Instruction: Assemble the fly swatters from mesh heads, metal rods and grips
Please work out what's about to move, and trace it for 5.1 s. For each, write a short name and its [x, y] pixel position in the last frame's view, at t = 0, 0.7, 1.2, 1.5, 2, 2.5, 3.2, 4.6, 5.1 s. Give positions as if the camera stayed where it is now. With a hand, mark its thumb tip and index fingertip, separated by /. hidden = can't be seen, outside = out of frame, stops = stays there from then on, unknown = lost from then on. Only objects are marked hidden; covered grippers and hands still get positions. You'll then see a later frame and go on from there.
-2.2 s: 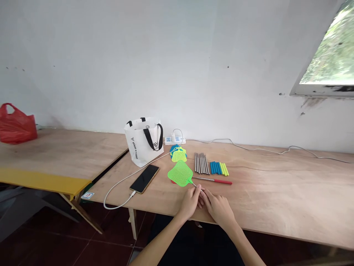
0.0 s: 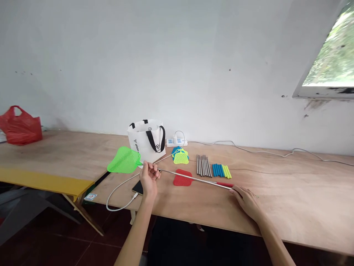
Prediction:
green fly swatter: [177, 174] [193, 183] [196, 184] [195, 186] [196, 188] [185, 176] [182, 175] [193, 185] [179, 174]
left hand: [148, 159]/[151, 169] [195, 179]/[204, 184] [202, 184]/[211, 190] [201, 184]/[208, 192] [196, 182]/[204, 191] [159, 163]/[163, 171] [152, 162]/[160, 166] [198, 181]/[207, 190] [154, 161]/[159, 171]
right hand: [232, 190]/[230, 192] [206, 193]/[205, 196] [207, 196]/[206, 197] [204, 196]/[204, 197] [207, 198]/[203, 191] [230, 189]/[229, 191] [239, 190]/[235, 188] [205, 195]/[202, 197] [229, 187]/[227, 190]

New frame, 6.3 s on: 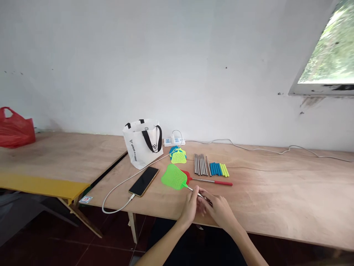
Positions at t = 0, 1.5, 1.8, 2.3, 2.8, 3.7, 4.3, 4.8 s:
red fly swatter: [201, 180] [201, 180] [201, 180] [201, 180] [201, 184] [193, 183] [182, 174] [187, 174]
left hand: [198, 185]/[207, 194] [203, 187]/[207, 198] [208, 194]/[212, 205] [208, 194]/[212, 205] [208, 194]/[212, 206] [194, 180]/[201, 183] [150, 162]/[154, 168] [142, 160]/[148, 166]
right hand: [201, 198]/[196, 191] [213, 191]/[211, 190] [211, 192]/[209, 192] [220, 188]/[217, 183] [220, 186]/[220, 190] [210, 190]/[208, 192] [236, 185]/[232, 188] [253, 187]/[250, 186]

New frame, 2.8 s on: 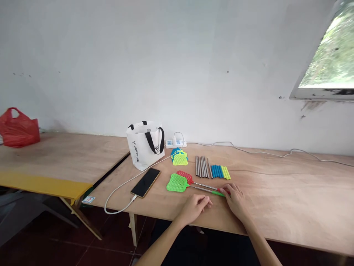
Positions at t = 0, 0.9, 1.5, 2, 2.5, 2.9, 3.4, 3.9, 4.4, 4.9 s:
red fly swatter: [204, 185] [196, 184] [185, 175] [190, 175] [195, 175] [194, 185] [191, 183] [186, 174] [185, 177] [191, 183]
left hand: [210, 196]/[214, 208] [196, 182]/[203, 184] [153, 163]/[157, 169] [145, 161]/[151, 167] [180, 170]/[189, 174] [201, 182]/[209, 185] [187, 174]/[194, 183] [141, 161]/[147, 167] [173, 171]/[183, 174] [198, 182]/[207, 187]
right hand: [222, 188]/[221, 192] [212, 192]/[210, 194] [238, 187]/[234, 190] [255, 189]/[252, 189] [227, 188]/[227, 188] [211, 192]/[208, 193] [213, 192]/[213, 197] [240, 186]/[238, 189] [226, 190]/[223, 193] [208, 194]/[202, 192]

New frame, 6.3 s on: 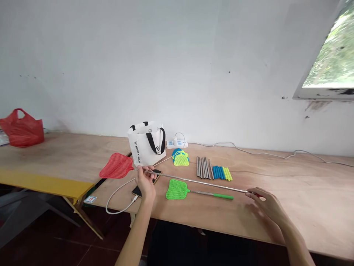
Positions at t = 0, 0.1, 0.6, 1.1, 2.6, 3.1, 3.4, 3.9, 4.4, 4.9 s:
green fly swatter: [199, 193] [199, 193] [199, 193] [199, 193] [199, 193] [199, 193] [199, 193] [199, 193] [199, 193] [198, 185]
red fly swatter: [185, 180] [187, 180] [194, 189] [197, 189] stops
left hand: [141, 162]/[147, 170] [154, 167]/[161, 174] [200, 185]/[210, 192] [205, 187]/[210, 196] [192, 189]/[194, 185] [198, 195]/[200, 191] [198, 194]/[198, 193] [199, 193]/[199, 196] stops
right hand: [247, 192]/[246, 193] [240, 193]/[238, 195] [208, 198]/[205, 200] [218, 196]/[216, 196] [221, 196]/[211, 187] [217, 197]/[211, 196] [216, 196]/[211, 197] [216, 196]/[211, 196] [216, 196]/[210, 195] [214, 196]/[210, 192]

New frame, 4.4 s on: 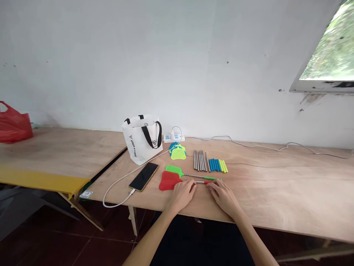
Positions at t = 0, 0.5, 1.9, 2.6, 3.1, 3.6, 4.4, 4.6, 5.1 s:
green fly swatter: [193, 177] [194, 177] [259, 173] [262, 176] stops
red fly swatter: [196, 182] [196, 183] [254, 174] stops
pair of metal rods: [207, 162] [207, 162] [207, 162] [206, 162] [210, 175] [217, 194] [186, 189] stops
right hand: [212, 188]/[206, 186] [210, 188]/[206, 183] [265, 186]/[265, 185] [210, 181]/[206, 173] [216, 202]/[209, 198] [228, 217]/[227, 219] [212, 173]/[208, 171] [214, 173]/[210, 169] [212, 175]/[209, 172]

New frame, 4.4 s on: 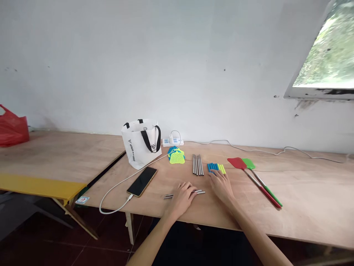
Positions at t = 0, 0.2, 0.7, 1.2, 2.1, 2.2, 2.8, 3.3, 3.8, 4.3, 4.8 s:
pair of metal rods: [185, 194] [185, 195] [185, 195] [185, 194] [185, 195] [187, 196] [195, 192] [195, 192] [195, 192] [195, 192] [199, 195]
pair of yellow grips: [223, 168] [223, 168] [223, 168] [222, 167] [229, 190] [222, 185] [222, 181] [222, 181] [222, 181] [222, 185] [237, 180]
stack of yellow and blue mesh heads: [176, 157] [176, 157] [176, 157] [176, 157] [176, 157] [176, 157] [177, 155] [178, 155] [175, 174] [165, 184] [160, 185]
left hand: [197, 192]/[199, 192] [197, 193]/[199, 192] [197, 193]/[199, 192] [197, 193]/[199, 192] [198, 194]/[201, 193] [200, 195]/[204, 193] [189, 166]/[189, 164] [186, 162]/[183, 156] [178, 179]/[180, 173] [170, 186]/[174, 180] [199, 198]/[203, 195]
right hand: [211, 178]/[207, 176] [213, 178]/[209, 174] [211, 180]/[208, 177] [220, 173]/[216, 169] [232, 195]/[226, 192] [224, 191]/[220, 191] [213, 194]/[207, 185] [213, 196]/[207, 189] [214, 194]/[209, 194] [224, 189]/[218, 185] [240, 185]/[234, 182]

